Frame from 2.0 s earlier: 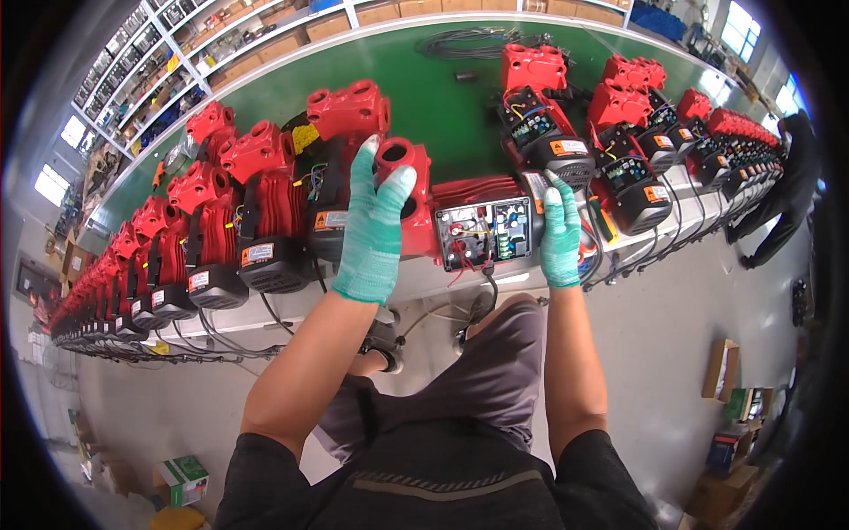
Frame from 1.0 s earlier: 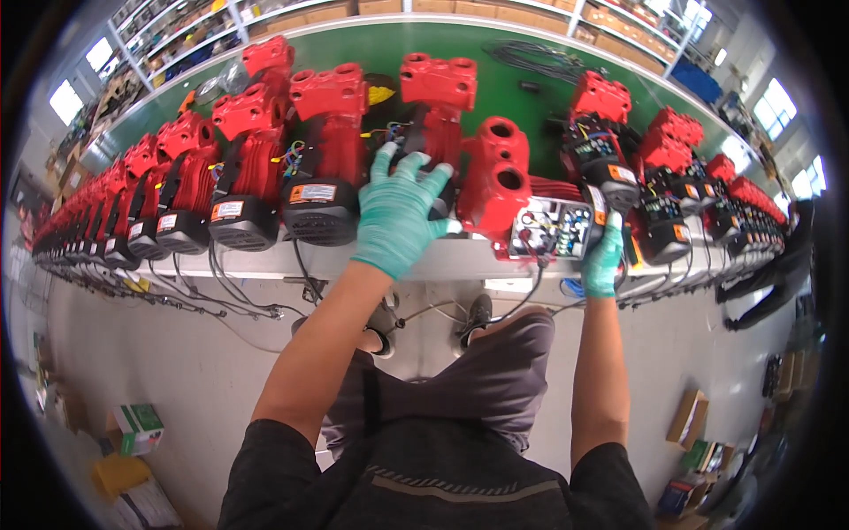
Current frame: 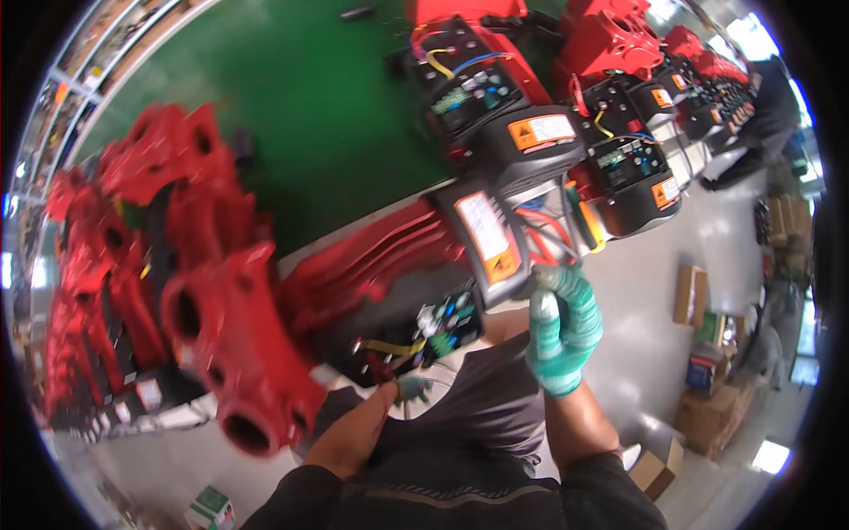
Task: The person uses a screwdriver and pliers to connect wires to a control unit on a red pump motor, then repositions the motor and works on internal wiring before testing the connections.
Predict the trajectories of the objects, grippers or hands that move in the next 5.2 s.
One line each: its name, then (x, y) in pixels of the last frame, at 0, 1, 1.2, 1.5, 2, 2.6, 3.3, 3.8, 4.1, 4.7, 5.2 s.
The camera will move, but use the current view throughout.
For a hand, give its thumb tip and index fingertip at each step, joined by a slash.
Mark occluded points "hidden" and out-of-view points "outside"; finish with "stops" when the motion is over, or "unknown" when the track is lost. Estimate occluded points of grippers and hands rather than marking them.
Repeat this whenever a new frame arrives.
orange-handled screwdriver: (582, 209) (585, 241) (585, 246) (608, 365) (450, 256) (546, 289) (510, 324) (479, 345) (536, 323) (474, 344) (463, 349)
left hand: (429, 390)/(434, 386) (398, 398)/(393, 373) (365, 404)/(351, 371) (378, 320)/(344, 274) (414, 292)/(400, 251) (422, 321)/(428, 304) (426, 330)/(433, 318) (434, 338)/(443, 326) (431, 337)/(440, 322) (422, 336)/(435, 313) (428, 333)/(441, 310)
right hand: (537, 294)/(542, 274) (570, 225)/(568, 194) (591, 267)/(601, 225) (572, 379)/(568, 349) (454, 314)/(465, 290) (490, 319)/(482, 316) (471, 315)/(462, 345) (456, 351)/(460, 332) (507, 335)/(478, 342) (444, 363)/(454, 360) (466, 338)/(456, 327)

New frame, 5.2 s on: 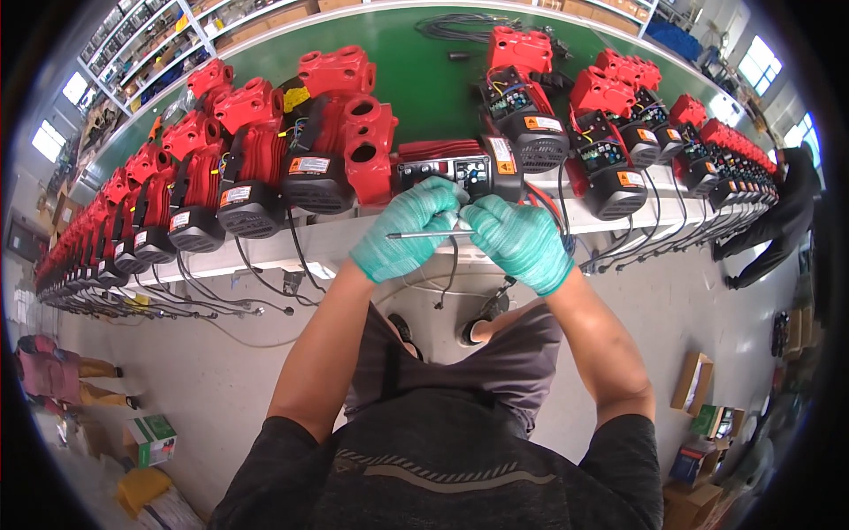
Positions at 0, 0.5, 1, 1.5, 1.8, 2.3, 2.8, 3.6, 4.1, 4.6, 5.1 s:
orange-handled screwdriver: (472, 233) (489, 222) (523, 213) (510, 189) (513, 183) (541, 169) (533, 176) (514, 212) (516, 216) (563, 302) (640, 408)
left hand: (452, 218)/(465, 203) (456, 217)/(467, 198) (485, 211)/(480, 203) (493, 195)/(491, 193) (499, 197)/(495, 193) (498, 193)/(495, 188) (495, 196)/(493, 190) (477, 210)/(477, 198) (475, 211)/(478, 199) (451, 221)/(459, 201) (413, 192)/(423, 181)
right hand: (476, 229)/(471, 208) (484, 220)/(482, 195) (517, 198)/(508, 220) (498, 206)/(499, 171) (500, 206)/(500, 184) (521, 190)/(524, 164) (516, 184)/(516, 176) (498, 201)/(496, 208) (498, 202)/(496, 211) (557, 280)/(551, 276) (645, 403)/(650, 386)

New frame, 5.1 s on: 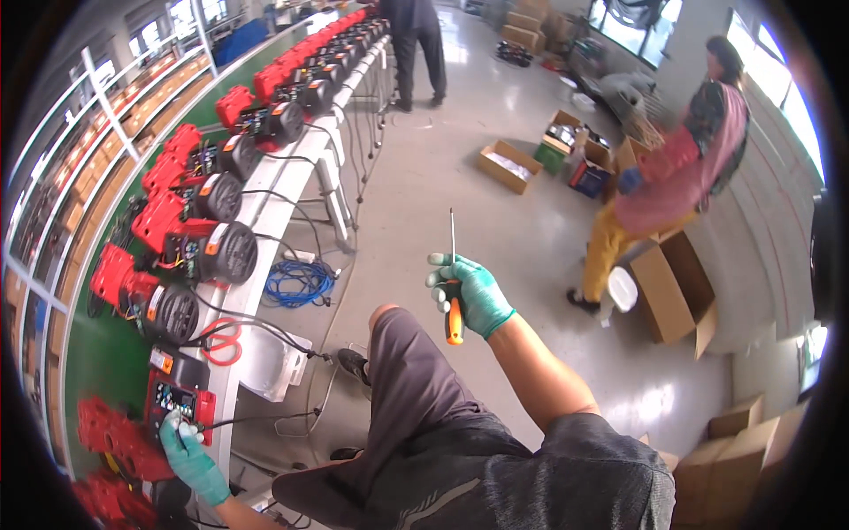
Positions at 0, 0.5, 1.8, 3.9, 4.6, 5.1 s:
orange-handled screwdriver: (454, 278) (450, 96) (378, 272) (259, 95) stops
left hand: (184, 426)/(180, 413) (177, 430)/(168, 417) (187, 426)/(184, 416) (196, 441)/(193, 441) (193, 443)/(188, 438) (191, 441)/(187, 435)
right hand: (449, 272)/(435, 263) (441, 111)/(433, 111) (377, 291)/(371, 288) (262, 100)/(265, 96) stops

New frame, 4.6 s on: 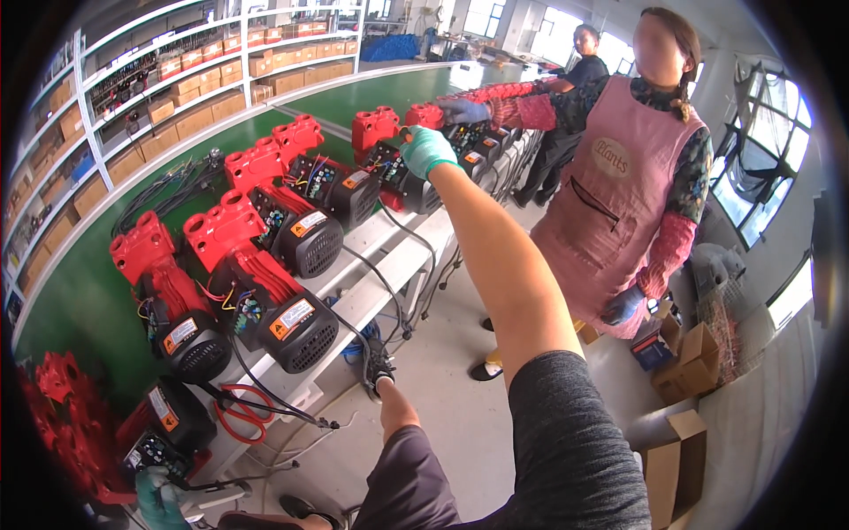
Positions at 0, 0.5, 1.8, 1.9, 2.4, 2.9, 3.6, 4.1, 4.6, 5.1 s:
orange-handled screwdriver: (407, 134) (408, 132) (416, 128) (446, 117) (475, 121) (355, 220) (346, 228) stops
right hand: (404, 142)/(410, 133) (406, 141)/(412, 133) (417, 132)/(424, 124) (440, 118)/(449, 108) (437, 136)/(447, 136) (353, 255)/(365, 241) (344, 261)/(359, 248) stops

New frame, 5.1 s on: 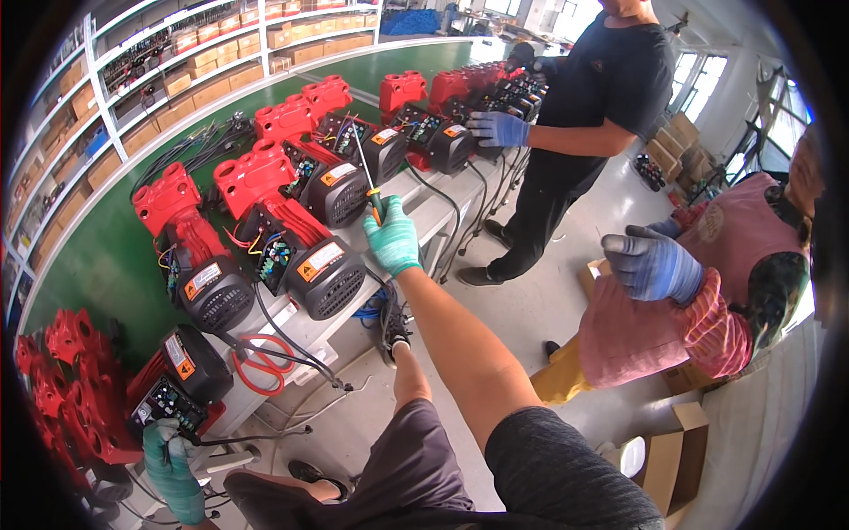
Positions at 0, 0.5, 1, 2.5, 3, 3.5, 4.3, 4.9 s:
orange-handled screwdriver: (371, 187) (372, 187) (371, 186) (426, 164) (423, 171) (422, 172) (419, 171) (422, 142)
right hand: (371, 218)/(384, 206) (369, 220)/(381, 207) (371, 218)/(385, 205) (424, 179)/(423, 177) (414, 192)/(425, 187) (414, 192)/(425, 185) (412, 192)/(423, 185) (414, 152)/(415, 158)

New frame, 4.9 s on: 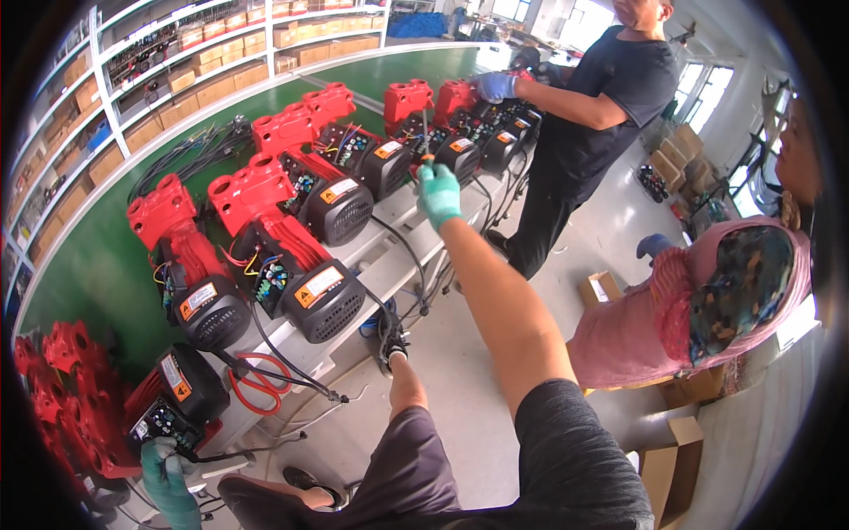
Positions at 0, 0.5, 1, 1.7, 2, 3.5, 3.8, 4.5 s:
orange-handled screwdriver: (427, 155) (417, 119) (439, 145) (441, 188) (435, 190) (383, 424) (335, 467) (337, 480)
left hand: (171, 457)/(169, 443) (167, 462)/(167, 450) (166, 453)/(161, 442) (173, 458)/(171, 456) (174, 460)/(172, 457) (173, 449)/(171, 434) (176, 437)/(177, 424) (181, 438)/(182, 427)
right hand: (419, 165)/(419, 171) (419, 132)/(422, 133) (434, 147)/(431, 156) (439, 202)/(433, 209) (435, 201)/(429, 210) (374, 443)/(373, 434) (343, 485)/(347, 479) (345, 501)/(348, 493)

